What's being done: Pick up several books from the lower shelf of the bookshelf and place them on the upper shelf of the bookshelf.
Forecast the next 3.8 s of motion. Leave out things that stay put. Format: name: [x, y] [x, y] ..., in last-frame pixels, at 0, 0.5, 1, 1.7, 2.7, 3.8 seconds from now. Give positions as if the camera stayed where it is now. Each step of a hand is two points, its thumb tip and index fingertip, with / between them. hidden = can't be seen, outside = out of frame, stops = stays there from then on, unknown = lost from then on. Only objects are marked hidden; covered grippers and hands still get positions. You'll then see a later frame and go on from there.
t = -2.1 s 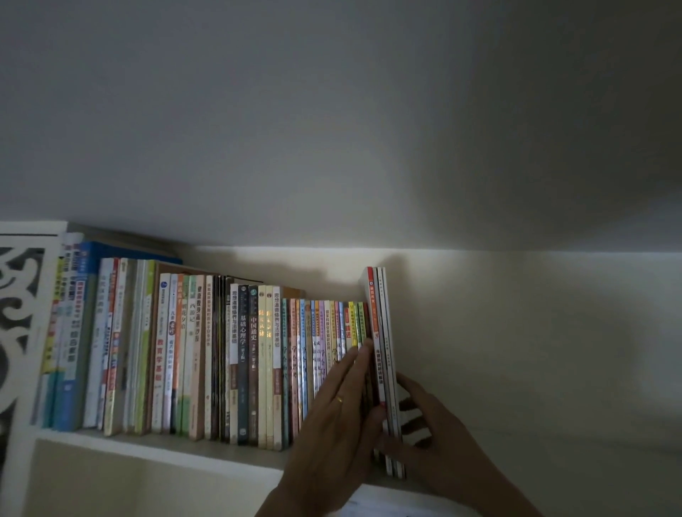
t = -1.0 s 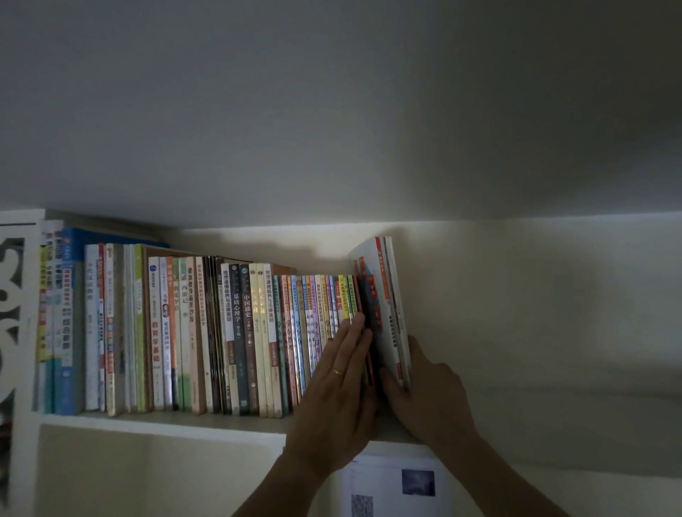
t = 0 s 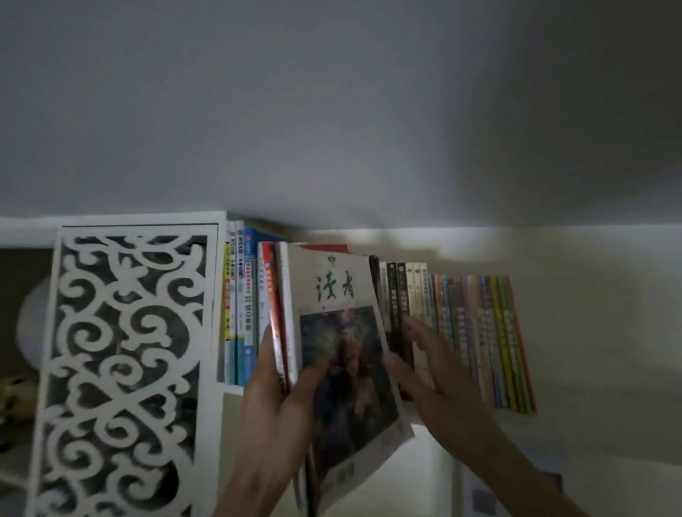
bunch of magazines with white illustrated cover: [332, 368] [303, 322] [316, 323] [224, 343] [241, 352] [281, 305]
row of assorted paperback books: [410, 304] [410, 304] [410, 304] [410, 304] [403, 328] [427, 322]
left hand: [324, 354]/[305, 312] [271, 327]/[254, 288] [303, 349]/[281, 316] [221, 371]/[187, 341] [238, 389]/[205, 349] [281, 333]/[256, 295]
right hand: [393, 341]/[398, 305] [341, 313]/[353, 286] [340, 309]/[375, 279] [309, 313]/[330, 264] [320, 323]/[319, 284] [314, 375]/[331, 346]

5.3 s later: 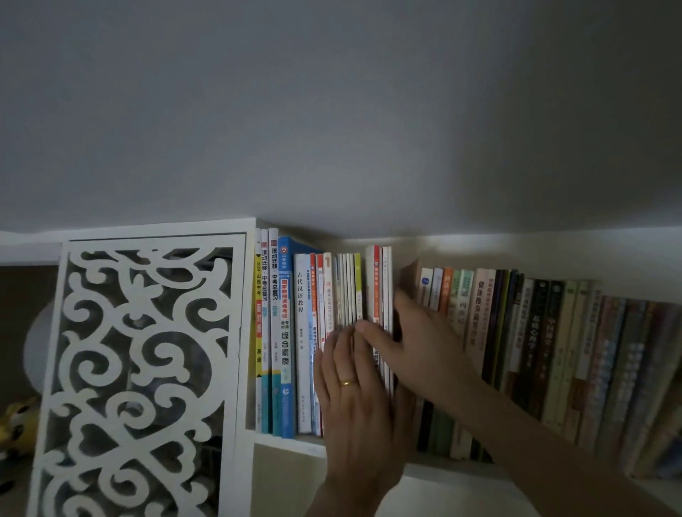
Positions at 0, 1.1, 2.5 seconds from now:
bunch of magazines with white illustrated cover: [382, 320] [371, 328] [373, 332]
left hand: [403, 375]/[364, 333] [372, 389]/[363, 338] [366, 391]/[359, 336]
right hand: [360, 318]/[368, 291] [368, 339]/[373, 326] [357, 279]/[350, 251]

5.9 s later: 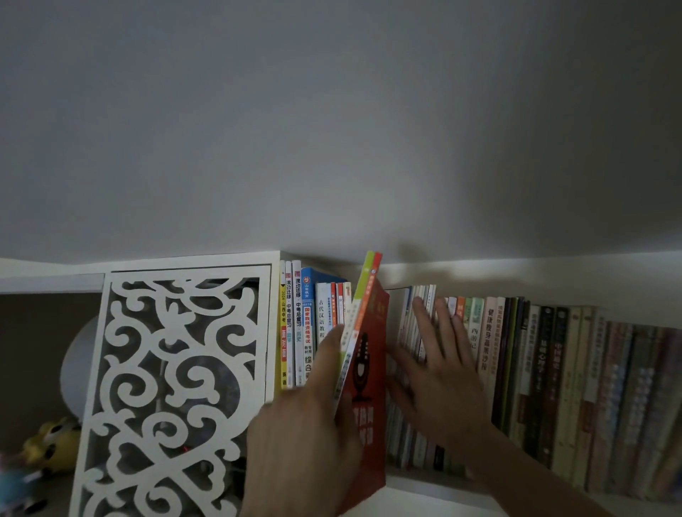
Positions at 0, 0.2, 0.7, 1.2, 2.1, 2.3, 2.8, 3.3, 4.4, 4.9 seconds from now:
bunch of magazines with white illustrated cover: [413, 336] [412, 338] [399, 414] [394, 380] [387, 332] [372, 316] [381, 362] stops
red book and green-spined book bunch: [362, 378] [359, 349] [367, 349] [360, 326] [361, 366] stops
thin white book with leaf picture: [394, 320] [394, 320] [387, 359] [403, 349] [504, 392] [460, 379] [418, 363] [397, 363] [405, 342] [413, 351]
left hand: [352, 384]/[339, 320] [349, 339]/[342, 290] [373, 381]/[349, 331] [388, 378]/[360, 338] [402, 373]/[401, 331] [391, 375]/[387, 329] [392, 379]/[387, 330] [386, 401]/[382, 341] [401, 358]/[402, 324] [422, 347]/[416, 348]
right hand: [383, 373]/[388, 342] [395, 359]/[401, 336] [365, 324]/[386, 298] [391, 314]/[403, 313] [517, 380]/[537, 339] [466, 372]/[487, 342] [411, 360]/[425, 331] [387, 371]/[393, 376] [399, 361]/[404, 367] [463, 384]/[464, 386]

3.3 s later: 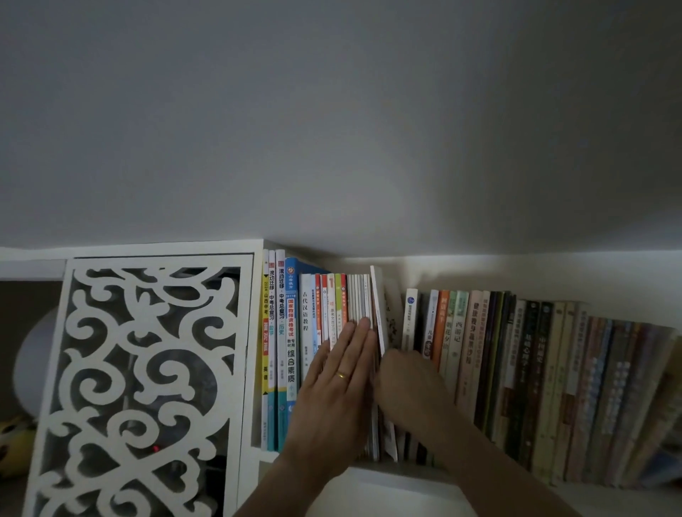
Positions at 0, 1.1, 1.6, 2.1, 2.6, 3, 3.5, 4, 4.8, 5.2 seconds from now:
thin white book with leaf picture: [384, 357] [393, 335] [401, 345] [417, 349] [422, 349] [417, 358] [465, 359] [453, 358] [388, 358] [383, 355]
row of assorted paperback books: [527, 384] [527, 384] [527, 384] [557, 405] [589, 411] [570, 400] [624, 400] [609, 398] [517, 390] [512, 388]
left hand: [372, 396]/[369, 335] [390, 352]/[390, 317] [411, 341]/[404, 342] [453, 356]/[427, 345] [496, 401]/[420, 344] [489, 411]/[421, 345] [544, 399]/[484, 356] [470, 348]/[453, 342] [402, 361]/[420, 394] [405, 391]/[393, 384]
right hand: [374, 366]/[379, 371] [386, 356]/[391, 361] [451, 378]/[452, 380] [506, 377]/[530, 320] [679, 430]/outside [626, 374]/outside [655, 377]/outside [640, 418]/outside [540, 410]/[600, 365] [528, 407]/[600, 362]

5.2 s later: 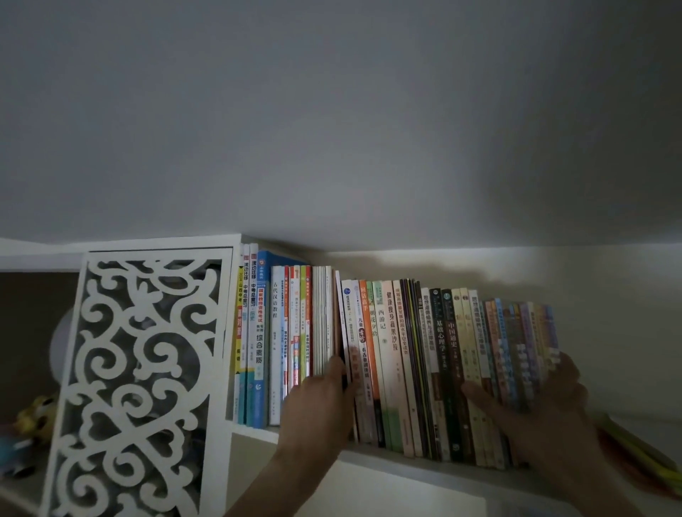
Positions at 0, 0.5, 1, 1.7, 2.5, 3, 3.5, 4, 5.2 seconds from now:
row of assorted paperback books: [448, 373] [438, 373] [437, 372] [434, 365] stops
bunch of thin yellow and green books: [645, 458] [645, 458] [645, 458] [645, 458] [645, 458] outside outside [642, 377] [577, 389]
left hand: [356, 373]/[349, 368] [349, 391]/[335, 348] [416, 436]/[407, 362] [500, 440]/[492, 385] [558, 328]/[527, 297] outside [654, 441]/[623, 369] [618, 420]/[594, 415] [610, 438]/[592, 411]
right hand: [467, 392]/[550, 353] [450, 393]/[542, 358] [463, 407]/[544, 361] [546, 400]/[548, 377] [603, 438]/[591, 396] outside outside [590, 391]/[581, 350] [605, 417]/[601, 389]

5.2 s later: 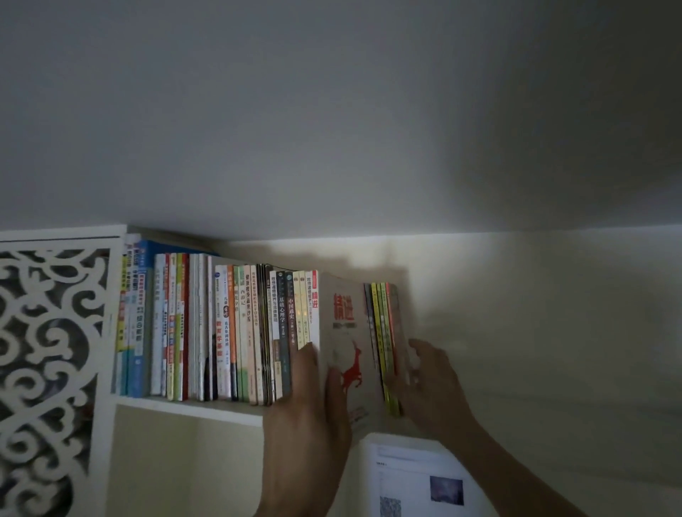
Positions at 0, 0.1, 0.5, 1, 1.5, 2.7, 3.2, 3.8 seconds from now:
white book with red deer: [343, 357] [335, 350] [446, 320] [393, 353] [387, 315] [385, 345] [385, 345] hidden
left hand: [338, 370]/[327, 353] [338, 374]/[322, 350] [450, 397]/[443, 333] [376, 410]/[388, 364] [305, 398]/[312, 352] [234, 392]/[250, 356] [186, 383]/[197, 341] [168, 373]/[172, 329]
right hand: [395, 366]/[402, 346] [393, 355]/[403, 342] [432, 331]/[429, 322] [382, 366]/[382, 338] [347, 368]/[373, 321] [264, 373]/[264, 337] [229, 383]/[217, 351] [183, 363]/[190, 329]

